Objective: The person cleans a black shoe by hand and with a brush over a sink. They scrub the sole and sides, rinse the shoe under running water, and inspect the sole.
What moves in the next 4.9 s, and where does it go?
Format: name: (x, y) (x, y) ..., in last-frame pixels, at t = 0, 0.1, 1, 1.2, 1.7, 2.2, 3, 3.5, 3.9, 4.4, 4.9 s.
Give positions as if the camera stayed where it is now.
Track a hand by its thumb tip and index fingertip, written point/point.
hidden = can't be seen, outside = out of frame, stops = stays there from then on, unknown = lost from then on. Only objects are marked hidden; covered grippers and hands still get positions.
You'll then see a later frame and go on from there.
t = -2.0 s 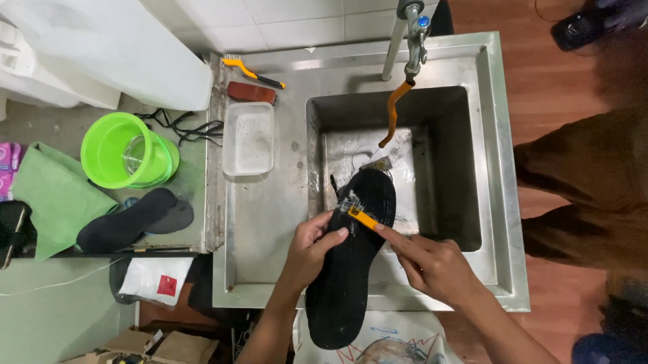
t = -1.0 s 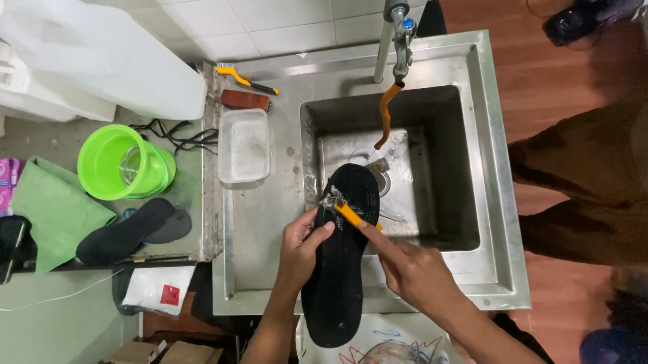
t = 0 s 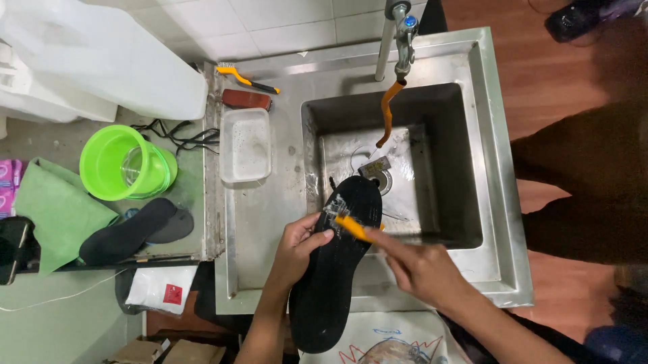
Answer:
black shoe: (332, 265) (331, 267) (343, 241) (340, 239) (348, 229) (344, 230) (345, 237) (355, 203) (305, 214) (235, 234) (256, 262)
yellow and black brush: (362, 234) (368, 222) (376, 199) (373, 203) (404, 135) (391, 150) (393, 161) (419, 166) (357, 185) (270, 178) (280, 198)
orange faucet hose: (386, 113) (386, 113) (386, 113) (386, 113) (386, 113) (387, 127) (389, 144) (382, 113) stops
small metal picking tool: hidden hidden hidden hidden (520, 80) (520, 80) (520, 80) (520, 80) (520, 80) (455, 185) (404, 265)
left hand: (331, 231)/(341, 225) (333, 231)/(343, 221) (346, 209)/(354, 207) (340, 208)/(349, 206) (349, 196)/(350, 199) (351, 200)/(347, 204) (351, 210)/(343, 214) (351, 178)/(352, 178) (292, 198)/(301, 190) (223, 227)/(231, 217) (257, 237)/(262, 234)
right hand: (385, 255)/(370, 232) (388, 241)/(375, 216) (394, 213)/(381, 189) (386, 216)/(374, 196) (383, 142)/(396, 132) (384, 156)/(388, 148) (382, 164)/(384, 166) (409, 165)/(420, 166) (350, 187)/(352, 176) (287, 223)/(286, 207) (402, 264)/(404, 252)

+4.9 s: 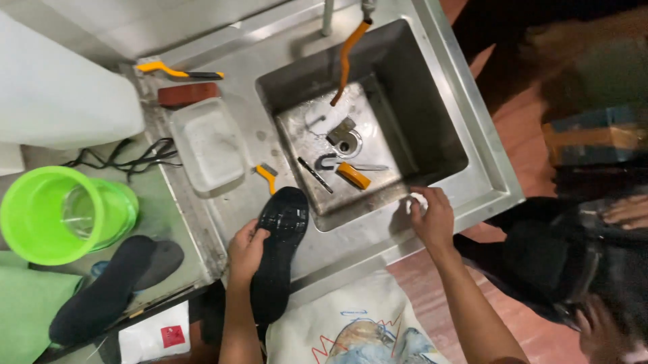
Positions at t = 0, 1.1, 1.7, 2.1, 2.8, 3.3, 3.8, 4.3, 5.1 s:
black shoe: (275, 255) (289, 243) (288, 244) stops
small metal picking tool: (417, 201) (304, 230) (298, 228) (297, 229) (295, 229) (292, 231) (299, 237) (294, 232) (306, 220)
left hand: (267, 229)/(270, 225) (284, 232)/(273, 224) (285, 234)/(277, 231) (286, 233)/(277, 230) (286, 234)/(276, 227) (280, 236)/(269, 224) stops
right hand: (414, 201)/(412, 190) (311, 234)/(299, 227) (308, 229)/(302, 226) (306, 229)/(302, 227) (308, 230)/(303, 229) (289, 232)/(282, 225) (291, 237)/(286, 231) (290, 232)/(291, 228) (301, 221)/(297, 215)

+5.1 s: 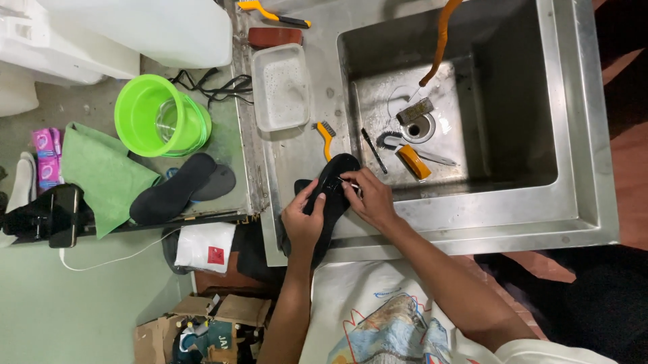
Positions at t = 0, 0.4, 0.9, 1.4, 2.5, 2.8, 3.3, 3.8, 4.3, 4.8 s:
small metal picking tool: (348, 183) (348, 193) (341, 193) (342, 197) (345, 196) (346, 193) (344, 193) (342, 191) (356, 193) (344, 192)
right hand: (344, 184)/(342, 177) (347, 194)/(341, 184) (339, 199)/(337, 189) (338, 201)/(333, 193) (336, 199)/(333, 189) (343, 198)/(340, 185) (344, 196)/(337, 187) (346, 197)/(338, 193) (356, 194)/(347, 185) (345, 195)/(337, 187)

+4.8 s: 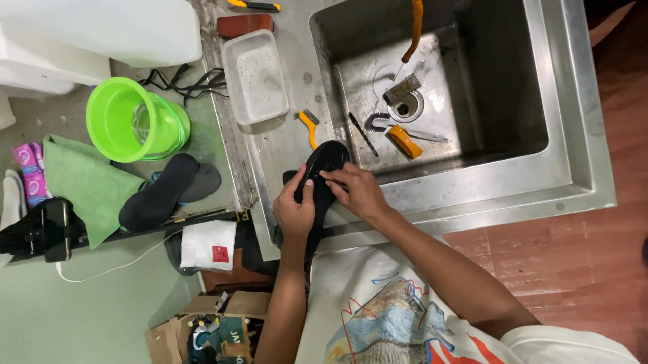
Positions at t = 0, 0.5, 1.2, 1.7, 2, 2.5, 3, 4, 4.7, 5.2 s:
right hand: (331, 182)/(323, 175) (336, 188)/(327, 179) (335, 184)/(323, 184) (332, 181)/(327, 176) (335, 184)/(329, 181) (334, 184)/(330, 182) (341, 185)/(334, 184) (334, 182)/(326, 176) (330, 182)/(325, 181) (335, 181)/(331, 182)

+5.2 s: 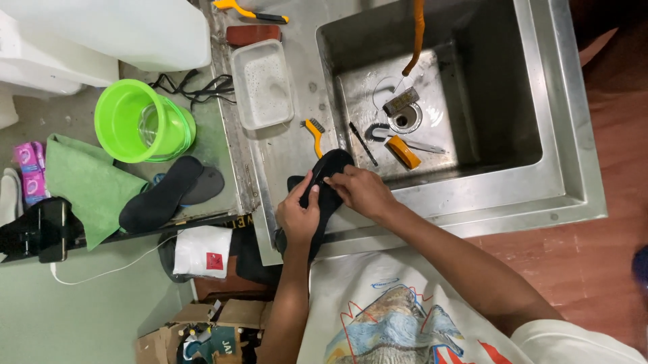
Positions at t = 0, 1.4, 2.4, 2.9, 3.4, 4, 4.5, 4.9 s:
black shoe: (321, 202) (321, 204) (314, 197) (313, 198) (314, 200) (307, 204) (357, 219) (383, 221)
small metal picking tool: (329, 182) (328, 183) (331, 172) (319, 176) (317, 178) (355, 164) hidden hidden
left hand: (315, 188)/(310, 171) (312, 188)/(308, 173) (304, 184)/(297, 169) (305, 186)/(297, 172) (304, 187)/(296, 173) (291, 186)/(281, 172) (318, 226)/(306, 194) (343, 246)/(330, 210)
right hand: (338, 187)/(333, 188) (335, 189)/(326, 184) (339, 179)/(333, 177) (324, 180)/(318, 177) (331, 185)/(315, 181) (340, 169)/(342, 149) (389, 196)/(368, 173) (401, 209)/(391, 176)

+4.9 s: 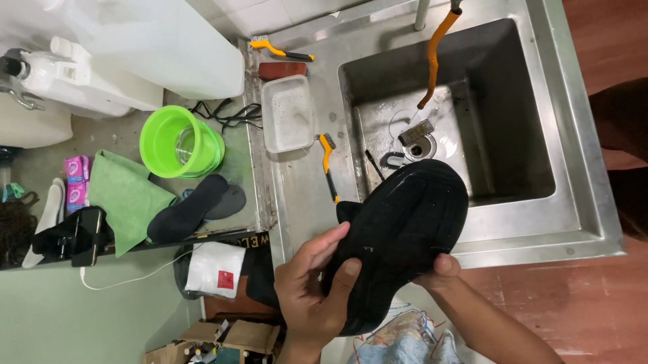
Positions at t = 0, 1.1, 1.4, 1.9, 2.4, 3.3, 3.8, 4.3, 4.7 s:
black shoe: (393, 243) (413, 238) (408, 238) (398, 228) stops
left hand: (355, 260)/(344, 228) (351, 246)/(348, 243) (353, 239)/(351, 242) (356, 224)/(348, 216) (350, 222)/(344, 218) (359, 229)/(345, 202) (356, 224)/(348, 195) (350, 221)/(348, 192) (342, 222)/(348, 199)
right hand: (412, 234)/(403, 202) (414, 273)/(437, 218) (411, 283)/(446, 226) (400, 267)/(417, 218) (402, 259)/(416, 219) (405, 249)/(414, 223) (404, 246)/(412, 228) (402, 246)/(411, 236) (406, 236)/(412, 224)

